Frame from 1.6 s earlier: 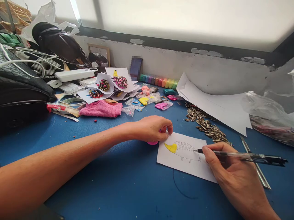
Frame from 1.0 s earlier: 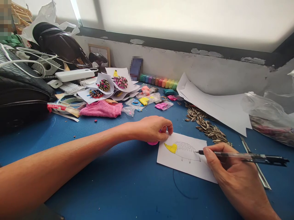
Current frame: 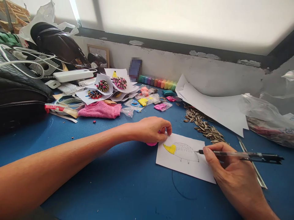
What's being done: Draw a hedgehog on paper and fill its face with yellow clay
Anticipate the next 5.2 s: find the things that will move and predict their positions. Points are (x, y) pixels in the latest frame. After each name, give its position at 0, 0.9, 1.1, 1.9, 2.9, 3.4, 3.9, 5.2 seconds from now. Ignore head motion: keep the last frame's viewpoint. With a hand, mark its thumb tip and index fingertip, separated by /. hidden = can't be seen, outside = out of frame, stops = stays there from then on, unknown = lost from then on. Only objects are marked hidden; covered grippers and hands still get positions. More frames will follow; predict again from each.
black and clear pen: (240, 155) (242, 156) (241, 156) (254, 157) (247, 154) (234, 152) (223, 149) (217, 149)
left hand: (163, 137)/(169, 137) (162, 137)/(169, 137) (163, 136)/(169, 136) (164, 137)/(170, 135) (170, 125)/(175, 122) (164, 132)/(174, 131) (167, 133)/(173, 131) (164, 131)/(172, 131)
right hand: (204, 148)/(205, 156) (206, 150)/(207, 158) (205, 150)/(206, 158) (211, 146)/(212, 157) (212, 141)/(210, 152) unknown

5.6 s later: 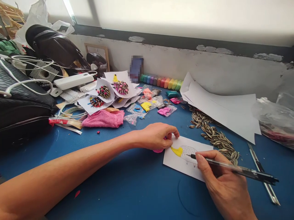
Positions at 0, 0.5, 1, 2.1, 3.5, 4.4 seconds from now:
black and clear pen: (231, 168) (230, 168) (228, 168) (232, 168) (235, 168) (237, 167)
right hand: (197, 156)/(196, 161) (195, 155)/(194, 159) (196, 158)/(195, 161) (198, 158)/(197, 162) (201, 156)/(201, 163) (202, 156)/(203, 162)

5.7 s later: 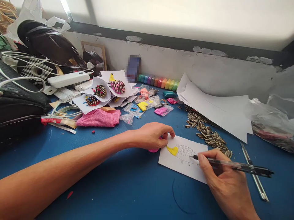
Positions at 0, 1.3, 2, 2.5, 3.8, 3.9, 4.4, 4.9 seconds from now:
black and clear pen: (232, 165) (234, 163) (235, 163) (236, 163) (239, 166) (239, 166) (247, 168) (241, 169)
right hand: (200, 155)/(199, 161) (202, 154)/(202, 162) (203, 154)/(204, 161) (204, 154)/(205, 162) (206, 155)/(206, 162) stops

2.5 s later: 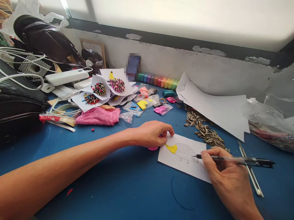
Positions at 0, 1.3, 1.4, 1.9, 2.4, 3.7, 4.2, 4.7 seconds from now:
black and clear pen: (233, 160) (236, 162) (237, 162) (244, 165) (239, 165) (240, 166) (244, 168) (238, 166)
right hand: (203, 152)/(204, 160) (205, 153)/(204, 160) (205, 153)/(204, 160) (208, 153)/(208, 161) (206, 154)/(206, 161) (207, 156)/(207, 163) (208, 156)/(209, 165) (205, 156)/(205, 163)

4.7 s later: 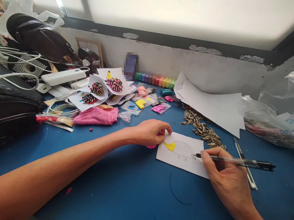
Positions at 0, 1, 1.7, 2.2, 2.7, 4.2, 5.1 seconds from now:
black and clear pen: (233, 161) (233, 160) (234, 162) (230, 161) (231, 162) (226, 162) (227, 162)
right hand: (202, 152)/(202, 159) (200, 152)/(200, 159) (200, 151)/(200, 160) (199, 152)/(199, 159) (198, 152)/(199, 159) (195, 152)/(195, 158) (196, 154)/(196, 160)

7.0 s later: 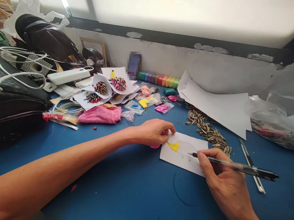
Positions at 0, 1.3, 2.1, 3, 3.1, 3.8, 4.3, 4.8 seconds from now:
black and clear pen: (233, 165) (231, 165) (227, 164) (224, 163) (224, 164) (228, 165) (222, 165) (222, 166)
right hand: (198, 152)/(198, 158) (195, 153)/(195, 158) (195, 155)/(195, 159) (192, 154)/(191, 155) (192, 154)/(191, 156) (193, 153)/(193, 155) (189, 154)/(188, 155) (190, 154)/(189, 156)

